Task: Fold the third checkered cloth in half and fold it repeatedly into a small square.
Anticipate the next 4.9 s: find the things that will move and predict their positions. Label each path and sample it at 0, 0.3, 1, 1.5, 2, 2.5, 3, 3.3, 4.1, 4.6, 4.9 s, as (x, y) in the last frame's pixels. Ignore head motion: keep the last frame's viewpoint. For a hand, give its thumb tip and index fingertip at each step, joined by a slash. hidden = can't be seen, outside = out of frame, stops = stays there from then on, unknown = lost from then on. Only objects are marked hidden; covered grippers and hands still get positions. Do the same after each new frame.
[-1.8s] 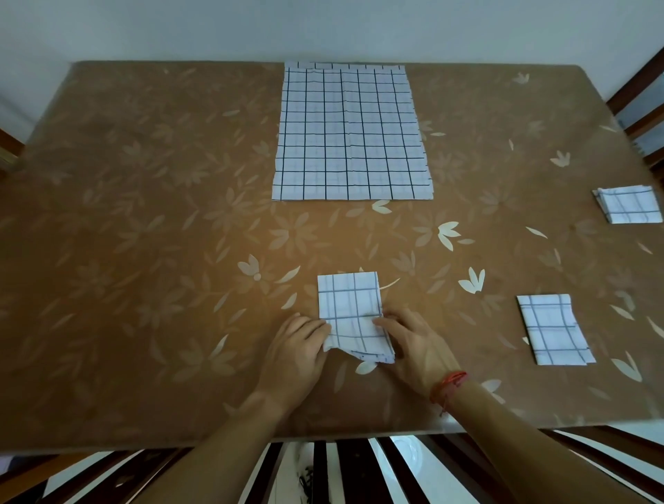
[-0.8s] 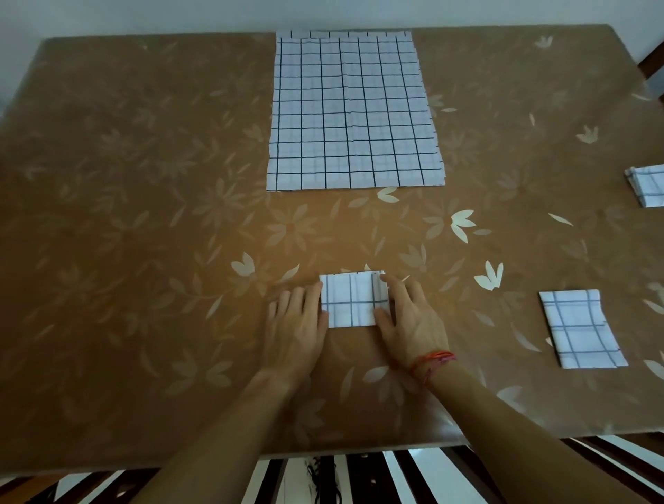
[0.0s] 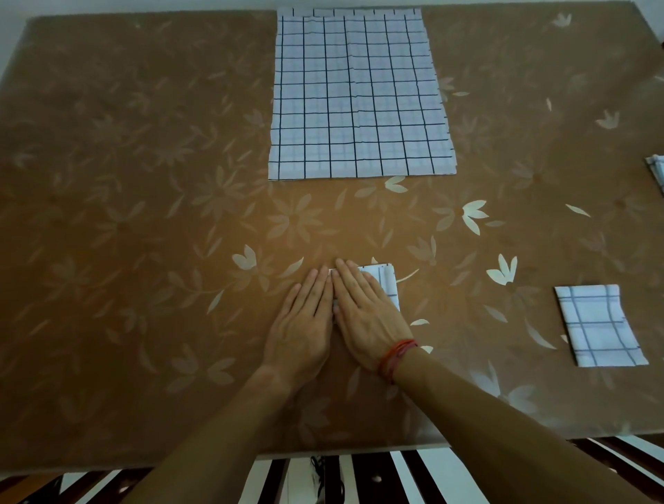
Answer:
white checkered cloth: (363, 294) (363, 294) (360, 295) (364, 303) (362, 317) (337, 350) (296, 348) (296, 338) (293, 330) (293, 337) (291, 337)
left hand: (325, 308)/(325, 276) (323, 309)/(324, 280) (327, 305)/(334, 270) (329, 291)/(346, 257) (327, 296)/(307, 268) (296, 350)/(294, 341) (264, 348)/(256, 339) (272, 336)/(261, 331) (265, 326)/(261, 320) (265, 333)/(260, 325) (258, 331)/(258, 327)
right hand: (341, 302)/(339, 273) (350, 306)/(351, 272) (377, 304)/(377, 265) (372, 294)/(362, 253) (391, 307)/(384, 308) (370, 349)/(370, 358) (324, 341)/(321, 345) (319, 331)/(321, 333) (316, 320)/(318, 323) (317, 327)/(318, 329) (317, 325)/(321, 328)

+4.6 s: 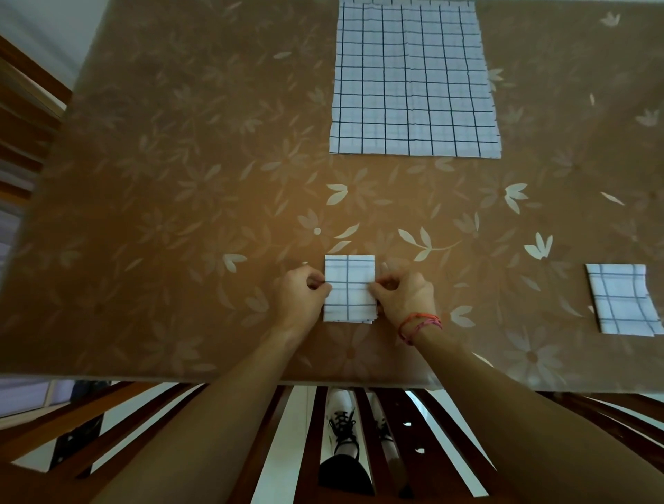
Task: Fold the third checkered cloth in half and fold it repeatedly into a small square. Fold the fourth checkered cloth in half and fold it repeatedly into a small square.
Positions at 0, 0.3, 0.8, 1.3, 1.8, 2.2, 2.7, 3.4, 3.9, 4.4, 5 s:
left hand: (328, 282)/(323, 275) (323, 279)/(323, 276) (324, 289)/(327, 264) (324, 287)/(326, 263) (319, 331)/(328, 302) (315, 284)/(332, 284) (317, 282)/(323, 278) (315, 281)/(323, 278) (326, 267)/(324, 254) (388, 243)/(374, 210) (415, 198)/(398, 165)
right hand: (373, 280)/(373, 283) (374, 278)/(376, 282) (330, 288)/(328, 257) (355, 297)/(361, 261) (351, 305)/(361, 266) (379, 269)/(365, 267) (385, 268)/(365, 280) (383, 268)/(365, 281) (403, 263)/(402, 255) (487, 254)/(494, 224) (515, 203)/(520, 174)

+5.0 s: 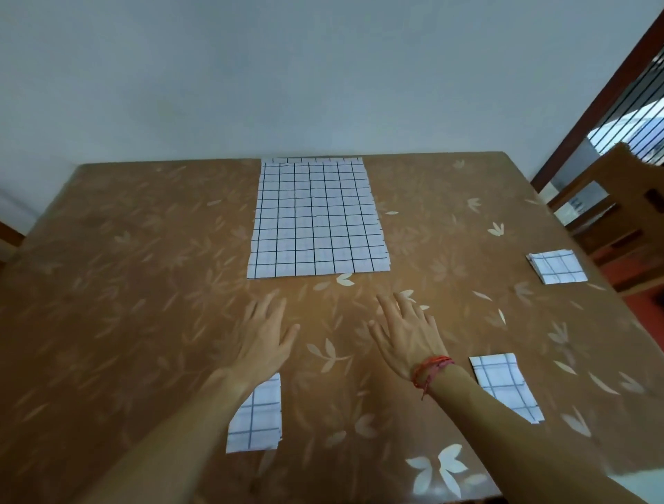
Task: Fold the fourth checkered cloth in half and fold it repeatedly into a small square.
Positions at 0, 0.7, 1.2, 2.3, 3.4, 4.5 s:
white checkered cloth: (316, 217) (316, 218) (324, 228) (352, 269) (361, 290) (349, 284)
left hand: (296, 322)/(284, 294) (289, 284)/(278, 266) (278, 297)/(279, 282) (294, 322)/(296, 325) (290, 273)/(294, 263) (342, 346)/(336, 326)
right hand: (372, 319)/(377, 294) (357, 277)/(357, 258) (370, 286)/(376, 286) (443, 316)/(441, 312) (426, 271)/(435, 274) (360, 342)/(368, 319)

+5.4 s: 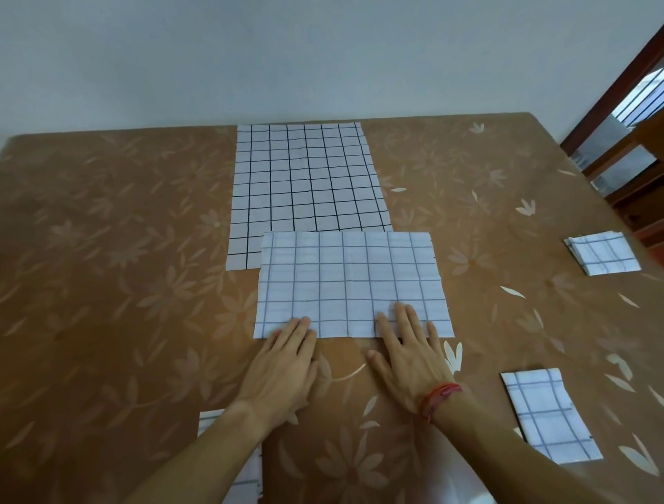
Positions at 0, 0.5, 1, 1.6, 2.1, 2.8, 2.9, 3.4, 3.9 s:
left hand: (314, 360)/(306, 341) (304, 365)/(292, 339) (334, 363)/(338, 319) (273, 362)/(262, 325) (315, 348)/(308, 316) (355, 344)/(353, 311) (356, 342)/(353, 310) (356, 343)/(354, 310) (360, 345)/(355, 302)
right hand: (372, 347)/(380, 309) (384, 355)/(397, 312) (336, 370)/(342, 336) (398, 369)/(420, 327) (409, 351)/(428, 326) (438, 272)/(436, 283) (441, 266)/(438, 278) (426, 268)/(432, 284) (438, 286)/(443, 297)

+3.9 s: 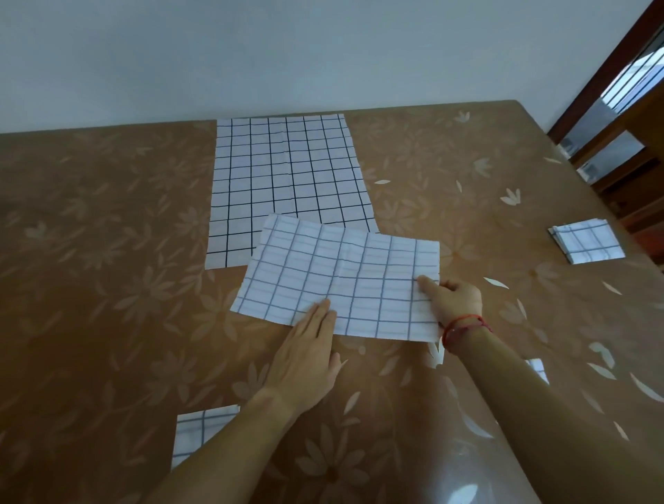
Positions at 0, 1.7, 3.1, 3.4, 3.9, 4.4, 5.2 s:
white checkered cloth: (342, 280) (354, 358) (351, 331) stops
left hand: (340, 342)/(335, 298) (287, 406)/(304, 397) (338, 424)/(335, 385) (334, 422)/(329, 383) (305, 431)/(301, 393) (305, 438)/(305, 374) (299, 426)/(303, 379)
right hand: (419, 279)/(424, 290) (414, 400)/(411, 385) (366, 390)/(370, 350) (340, 426)/(346, 376) (321, 436)/(326, 387) (359, 434)/(369, 386) (395, 355)/(408, 342)

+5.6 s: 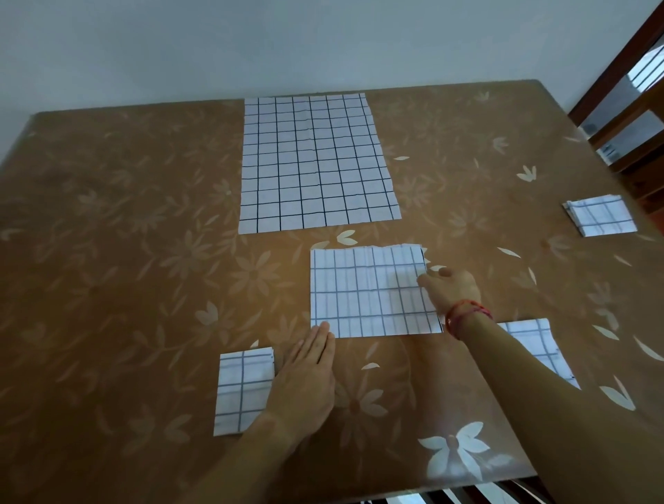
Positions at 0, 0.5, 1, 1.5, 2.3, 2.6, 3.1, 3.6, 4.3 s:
white checkered cloth: (371, 290) (372, 289) (374, 288) (381, 301) (373, 306) (379, 325) (373, 329) (371, 307) (363, 306)
left hand: (329, 357)/(333, 320) (330, 358)/(332, 321) (330, 361)/(332, 325) (354, 352)/(346, 313) (363, 347)/(369, 309) (338, 357)/(369, 329) (317, 362)/(332, 346) (322, 328)/(320, 317) (325, 319)/(322, 285)
right hand: (423, 280)/(426, 280) (409, 274)/(419, 278) (417, 285)/(421, 279) (428, 311)/(440, 312) (467, 337)/(460, 305) (443, 342)/(427, 310) (423, 362)/(427, 355) (405, 311)/(415, 307) (336, 313)/(340, 285)

